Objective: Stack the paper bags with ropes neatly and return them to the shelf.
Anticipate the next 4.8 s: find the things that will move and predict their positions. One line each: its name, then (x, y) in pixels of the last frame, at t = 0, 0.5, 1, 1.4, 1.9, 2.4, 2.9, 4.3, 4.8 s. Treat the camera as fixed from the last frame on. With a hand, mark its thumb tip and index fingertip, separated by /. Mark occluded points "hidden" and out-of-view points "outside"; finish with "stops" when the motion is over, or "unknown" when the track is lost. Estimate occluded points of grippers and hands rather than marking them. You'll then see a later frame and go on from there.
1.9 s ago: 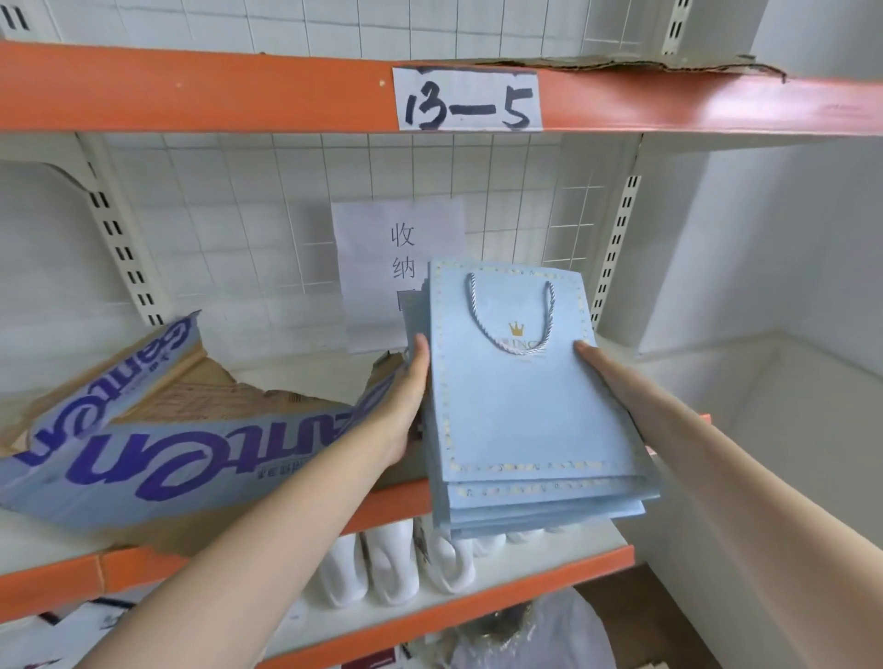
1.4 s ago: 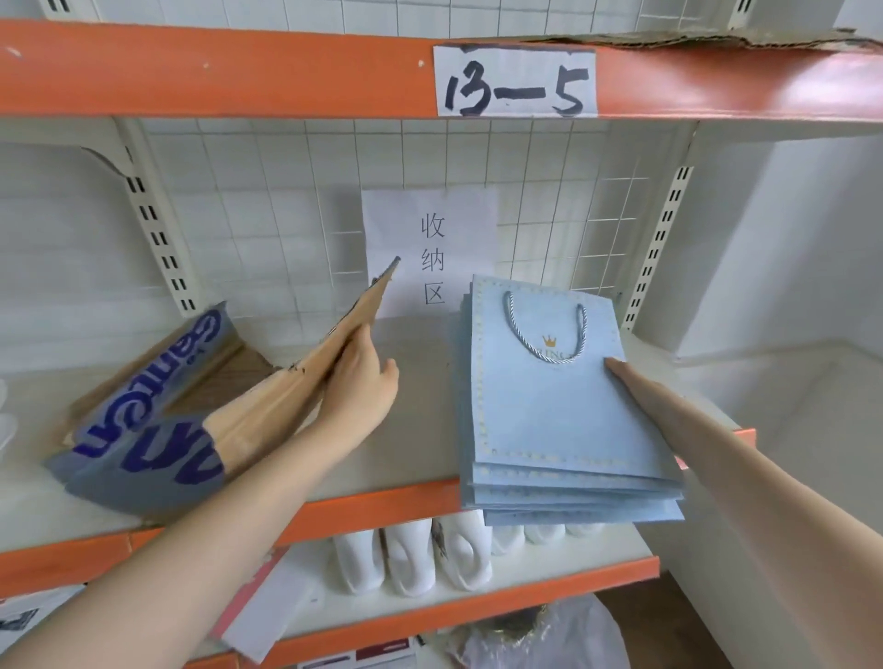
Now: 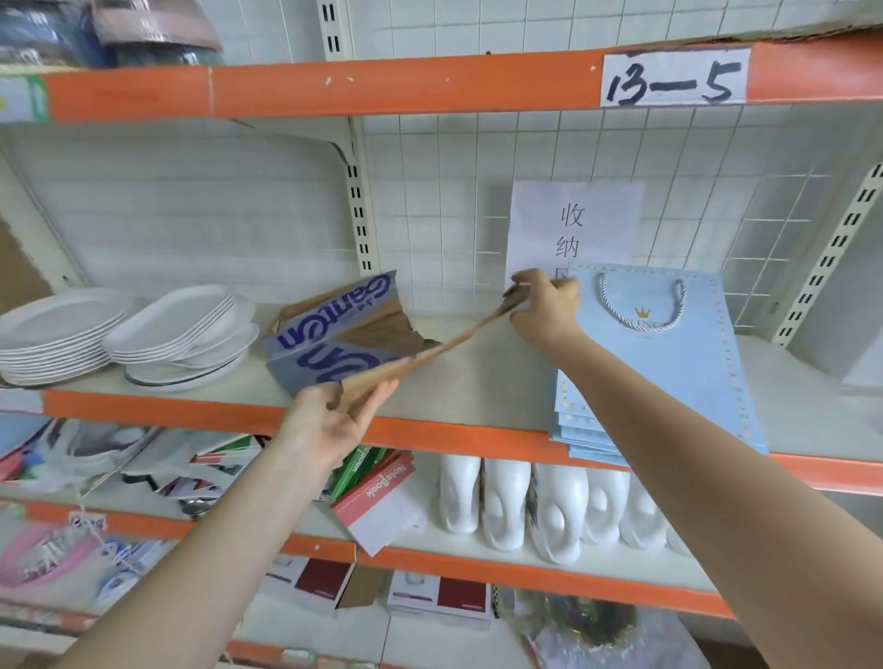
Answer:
torn Ganten cardboard piece: (373, 345) (386, 329) (286, 291) (310, 288) (314, 310) stops
light blue rope-handled paper bag: (655, 352) (655, 352) (655, 352) (655, 352) (655, 352) (637, 359) (595, 336) (444, 332) (444, 332)
light blue rope-handled paper bag: hidden hidden hidden hidden hidden hidden (626, 437) (551, 345) (450, 355)
left hand: (358, 384)/(376, 375) (293, 334)/(313, 296) (141, 304)/(154, 287) (176, 325)/(188, 290) (356, 342)/(371, 333) (572, 336)/(553, 338) (541, 308)/(534, 304) (500, 321)/(501, 325) (405, 336)/(410, 340)
right hand: (523, 306)/(516, 270) (526, 373)/(523, 386) (299, 433)/(322, 408) (322, 404)/(318, 384) (377, 350)/(371, 347) (673, 335)/(710, 324) (649, 324)/(682, 321) (620, 311)/(643, 298) (624, 323)/(639, 356)

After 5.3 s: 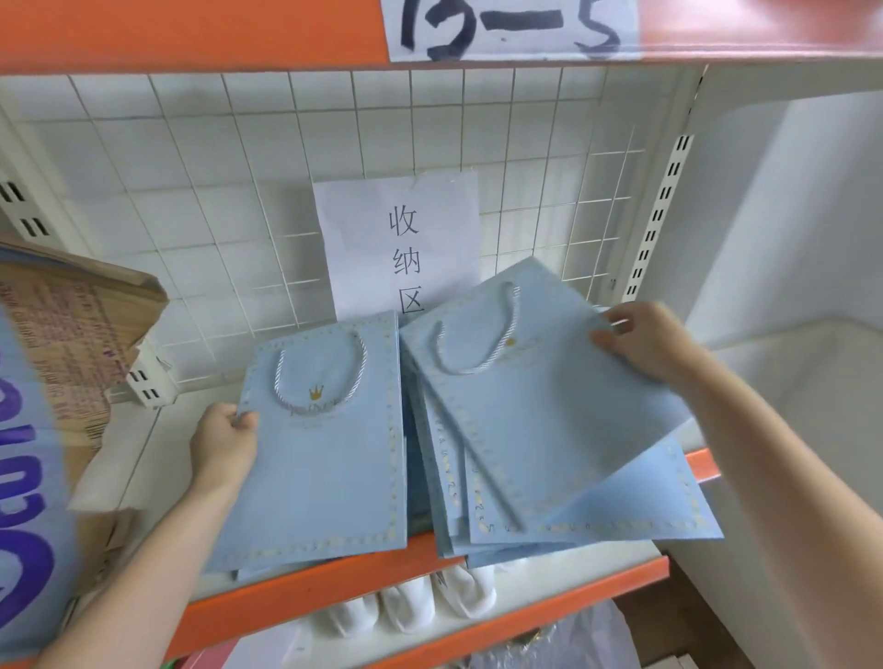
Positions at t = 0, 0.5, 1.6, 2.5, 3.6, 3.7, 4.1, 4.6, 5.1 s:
light blue rope-handled paper bag: (541, 386) (687, 371) (686, 340) (654, 452) hidden hidden hidden hidden hidden
light blue rope-handled paper bag: (635, 499) (635, 499) (460, 387) (378, 399) (314, 466) (314, 466) (314, 466) (314, 466) hidden
light blue rope-handled paper bag: hidden hidden hidden (685, 355) (724, 455) (724, 455) hidden hidden hidden
light blue rope-handled paper bag: hidden hidden hidden (530, 411) (586, 375) (648, 356) (661, 399) (746, 482) (746, 482)
light blue rope-handled paper bag: hidden hidden hidden hidden (481, 447) (519, 428) (436, 414) (425, 434) (354, 447)
light blue rope-handled paper bag: hidden hidden hidden hidden hidden hidden hidden (543, 396) (657, 363)
left hand: (248, 418)/(250, 429) (484, 408)/(446, 394) (367, 366)/(369, 381) (282, 398)/(303, 360) (456, 422)/(420, 394) (455, 426)/(425, 415) (352, 417)/(366, 414) (342, 421)/(361, 415) (328, 429)/(307, 387)
right hand: (594, 331)/(587, 327) (753, 375)/(749, 369) (776, 320)/(763, 316) (753, 322)/(750, 332) (634, 339)/(636, 341) (705, 317)/(704, 311) (703, 367)/(713, 377) (563, 397)/(592, 405) (756, 374)/(744, 369)

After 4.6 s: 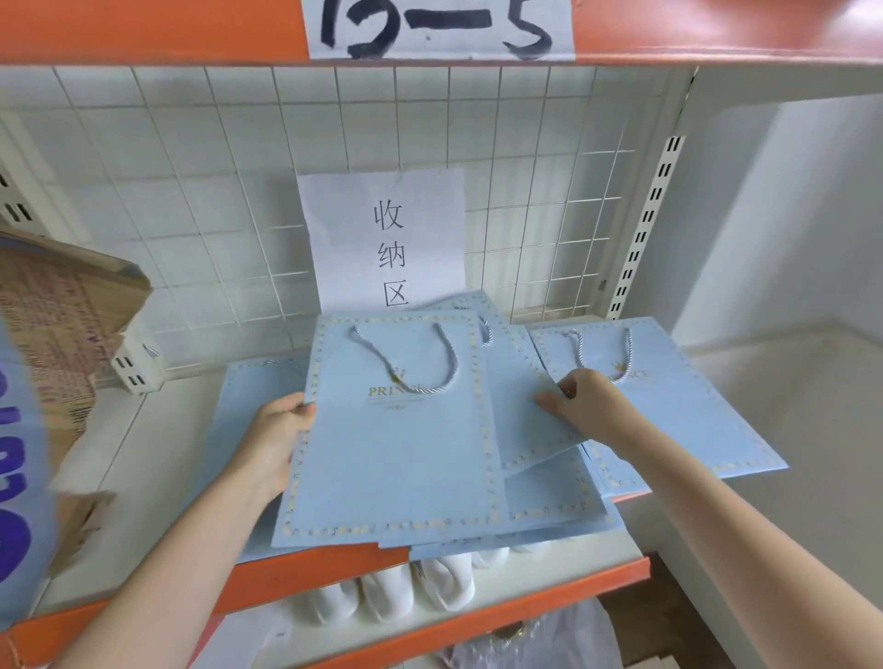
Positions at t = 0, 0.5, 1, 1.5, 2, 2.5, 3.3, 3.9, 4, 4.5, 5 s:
stack of light blue paper bags: (538, 503) (538, 503) (538, 503) (488, 453) (471, 425) (454, 431) stops
light blue rope-handled paper bag: (393, 428) (320, 438) (256, 465) (256, 465) (256, 465) (232, 465) (219, 443) (188, 410) (188, 410) hidden hidden
light blue rope-handled paper bag: (517, 393) (637, 364) (686, 396) (635, 396) (603, 384) (616, 378) stops
light blue rope-handled paper bag: hidden (516, 462) (519, 450) (467, 419) (458, 402) (445, 395) (454, 393) (418, 405) (358, 420) (284, 437) (295, 437)
left hand: (318, 412)/(337, 407) (304, 420)/(286, 378) (476, 538)/(470, 481) (478, 512)/(438, 471) (517, 520)/(476, 443) (376, 437)/(361, 395) (380, 470)/(370, 411) (335, 419)/(338, 422) (273, 417)/(284, 426) (171, 460)/(183, 469) (368, 405)/(373, 380)
right hand: (540, 395)/(567, 404) (734, 378)/(722, 373) (795, 427)/(782, 428) (741, 401)/(726, 394) (662, 398)/(688, 386) (463, 426)/(472, 388) (467, 476)/(447, 425) (515, 382)/(522, 374) (501, 394)/(521, 376) (469, 419)/(499, 400) (525, 401)/(552, 393)

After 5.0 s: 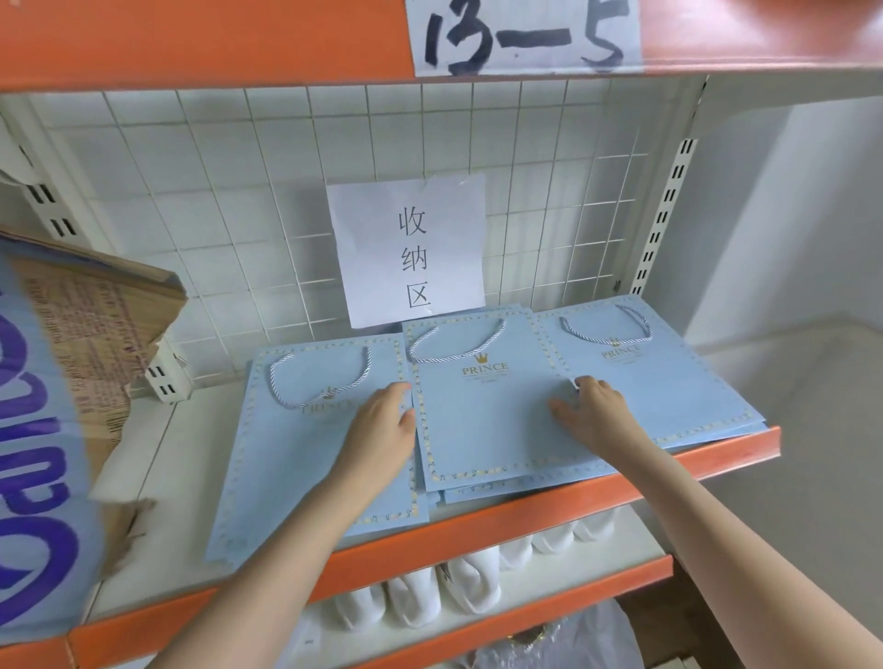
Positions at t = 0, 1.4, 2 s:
left hand: (401, 407)/(404, 383) (464, 316)/(440, 319) (420, 385)/(418, 354)
right hand: (552, 400)/(577, 392) (494, 494)/(475, 423) (489, 475)/(477, 425)

